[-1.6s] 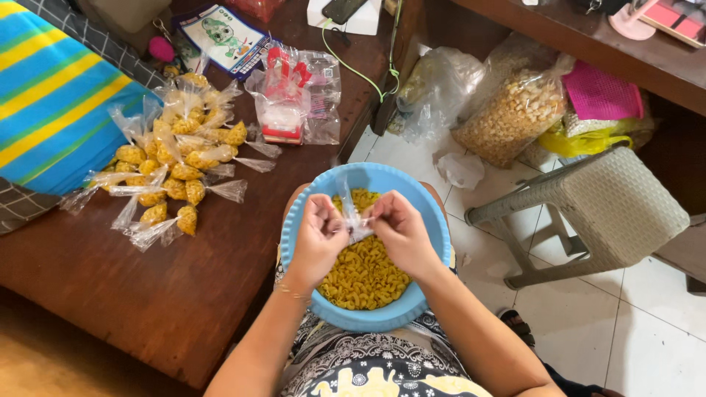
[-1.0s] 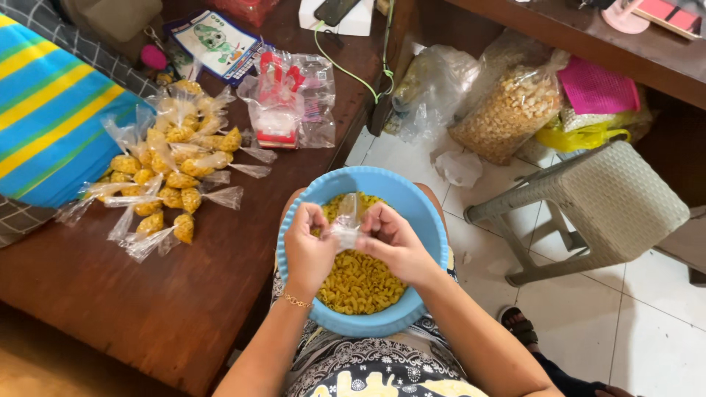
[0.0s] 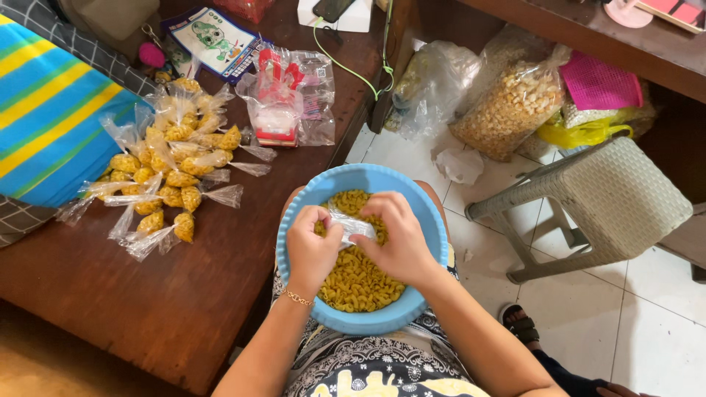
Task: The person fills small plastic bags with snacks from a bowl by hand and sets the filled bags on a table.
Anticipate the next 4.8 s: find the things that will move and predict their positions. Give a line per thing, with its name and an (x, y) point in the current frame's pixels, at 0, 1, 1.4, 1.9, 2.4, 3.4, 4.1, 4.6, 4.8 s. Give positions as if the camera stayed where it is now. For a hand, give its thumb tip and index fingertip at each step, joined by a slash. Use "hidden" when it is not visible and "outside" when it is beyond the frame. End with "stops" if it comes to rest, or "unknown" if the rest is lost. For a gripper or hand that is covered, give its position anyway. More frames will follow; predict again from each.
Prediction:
small clear plastic snack bag: (350, 227) (349, 230) (350, 235) (355, 238) (353, 243) (352, 238) (341, 228) (343, 229) (349, 235)
left hand: (334, 229)/(328, 231) (366, 239)/(355, 212) (365, 242)/(350, 216) (371, 251)/(359, 199) (362, 248)/(346, 191) (367, 242)/(342, 191) (361, 236)/(324, 185) (361, 240)/(317, 186) (364, 243)/(323, 188)
right hand: (361, 234)/(364, 213) (389, 220)/(375, 218) (380, 287)/(362, 267) (364, 241)/(358, 233) (351, 247)/(344, 229) (371, 235)/(359, 223) (381, 225)/(373, 224) (381, 272)/(362, 264) (370, 251)/(361, 242)

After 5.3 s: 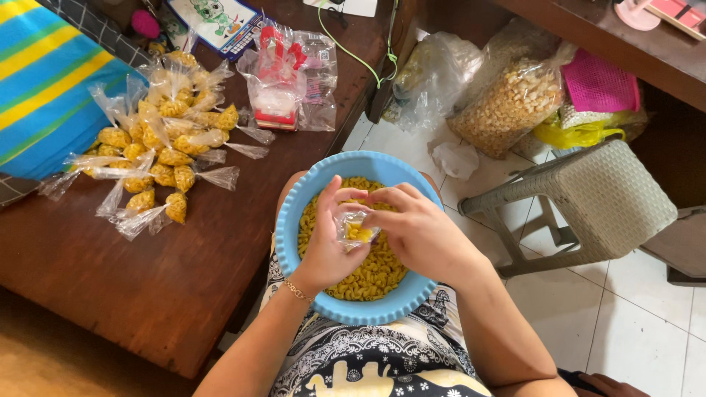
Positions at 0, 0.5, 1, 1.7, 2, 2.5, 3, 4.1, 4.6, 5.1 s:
small clear plastic snack bag: (355, 228) (358, 221) (380, 238) (364, 216) (366, 216) (365, 221) (362, 216) (376, 243) (349, 204) (340, 208)
left hand: (366, 241)/(334, 177) (375, 238)/(376, 211) (379, 251)/(385, 267) (364, 218)/(371, 213) (364, 224)/(363, 195) (352, 208)/(339, 185) (345, 202)/(334, 187) (376, 242)/(393, 252) (350, 198)/(360, 211) (336, 190)/(343, 207)
right hand: (392, 222)/(368, 227) (367, 227)/(385, 226) (388, 163)/(407, 168) (377, 275)/(361, 266) (388, 250)/(379, 248) (368, 210)/(362, 209) (385, 228)/(376, 204) (358, 200)/(355, 211) (360, 220)/(374, 199) (371, 206)/(369, 202)

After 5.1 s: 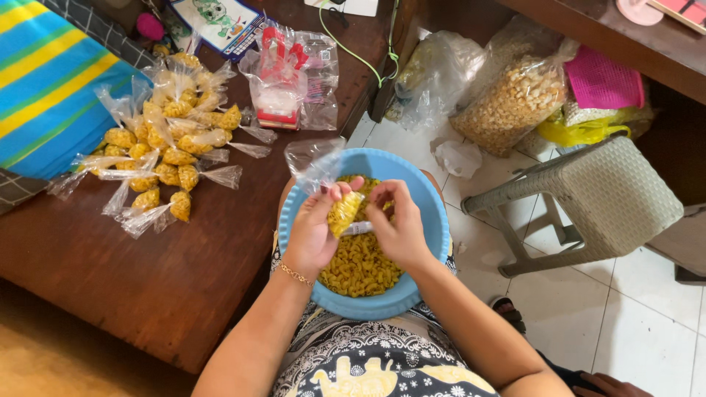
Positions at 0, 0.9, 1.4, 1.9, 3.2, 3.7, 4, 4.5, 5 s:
small clear plastic snack bag: (340, 204) (377, 228) (349, 189) (372, 205) (361, 214) (354, 232) (359, 228) (370, 221) (370, 222)
left hand: (336, 187)/(343, 203) (371, 217)/(389, 237) (341, 192)/(351, 183) (362, 211)/(360, 220) (357, 215)/(353, 215) (343, 206)/(338, 190) (355, 211)/(371, 215) (365, 211)/(376, 218) (362, 223)/(376, 222)
right hand: (371, 202)/(369, 198) (367, 227)/(369, 238) (364, 224)/(351, 222) (379, 209)/(369, 216) (372, 201)/(364, 197) (356, 214)/(346, 215) (360, 202)/(356, 204) (369, 197)/(365, 187) (423, 164)/(391, 186)

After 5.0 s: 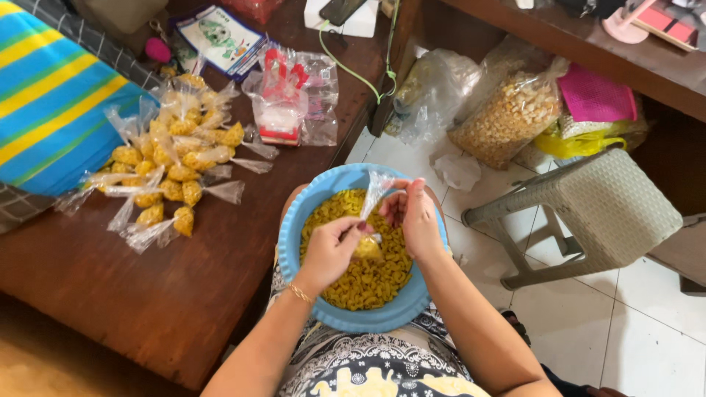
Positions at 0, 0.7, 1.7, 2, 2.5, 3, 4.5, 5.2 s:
small clear plastic snack bag: (368, 235) (253, 167) stops
small roll of plastic bags: hidden (352, 249) (368, 217) (367, 218) stops
white paper wrapper: hidden (352, 249) (369, 217) stops
left hand: (361, 235)/(374, 234) (330, 207)/(329, 195) (361, 224)/(360, 209) (359, 225)/(357, 214) (359, 226)/(355, 217) (350, 218)/(343, 198) (361, 226)/(360, 211) (358, 224)/(358, 211)
right hand: (420, 177)/(389, 199) (359, 242)/(366, 236) (379, 209)/(375, 202) (376, 210)/(370, 204) (371, 212)/(365, 208) (374, 217)/(371, 203) (372, 213)/(371, 195) (372, 211)/(370, 195)

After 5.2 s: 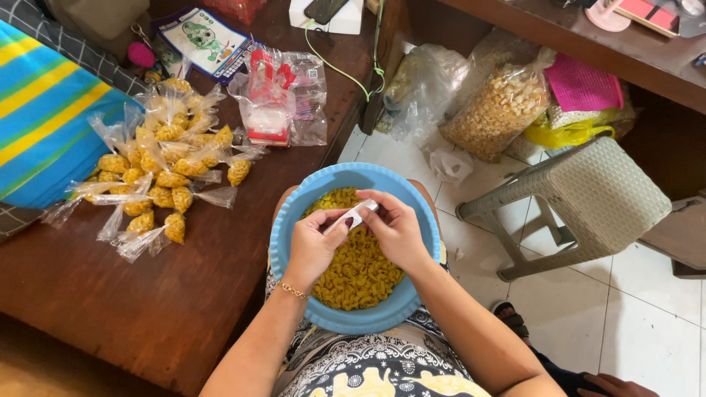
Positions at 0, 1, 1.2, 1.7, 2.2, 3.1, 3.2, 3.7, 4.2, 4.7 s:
small roll of plastic bags: (352, 216) (350, 215) (354, 208) (352, 210) (343, 209) (318, 204) (329, 206) (326, 202) (364, 241) (364, 241)
white paper wrapper: (354, 215) (353, 213) (358, 204) (356, 207) (366, 218) (417, 177) (465, 170) hidden hidden hidden
empty clear plastic bag: hidden hidden hidden hidden hidden hidden hidden (377, 194) (384, 207) (374, 204)
left hand: (348, 221)/(347, 208) (353, 222)/(347, 218) (351, 213)/(349, 209) (340, 209)/(342, 205) (327, 203)/(349, 208) (338, 209)/(323, 198) (340, 209)/(332, 201) (336, 207)/(321, 195) (365, 230)/(357, 212) (338, 212)/(320, 195)
right hand: (361, 208)/(359, 192) (357, 212)/(353, 196) (358, 209)/(361, 174) (359, 211)/(360, 203) (344, 221)/(345, 211) (417, 176)/(404, 181) (453, 176)/(427, 168) (384, 193)/(380, 202) (393, 200)/(386, 203) (389, 200)/(387, 209)

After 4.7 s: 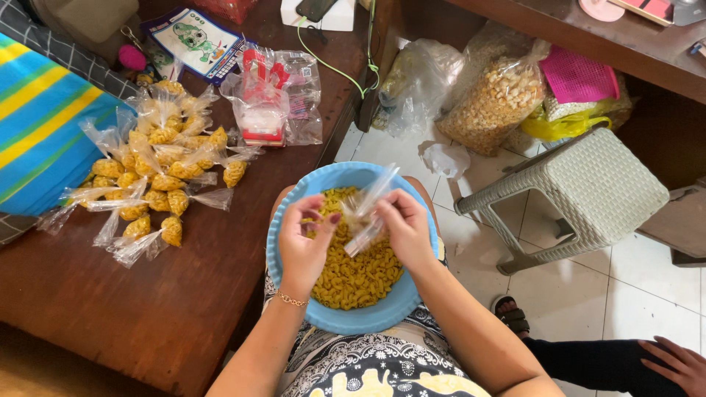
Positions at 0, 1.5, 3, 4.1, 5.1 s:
empty clear plastic bag: (370, 203) (362, 207) (348, 211) (341, 214) (343, 217)
left hand: (333, 212)/(315, 195) (338, 212)/(336, 212) (332, 211)/(331, 206) (322, 209)/(320, 220) (344, 222)/(330, 227)
right hand: (384, 199)/(383, 208) (387, 198)/(382, 200) (358, 211)/(368, 219) (357, 215)/(366, 223) (342, 228)/(355, 216)

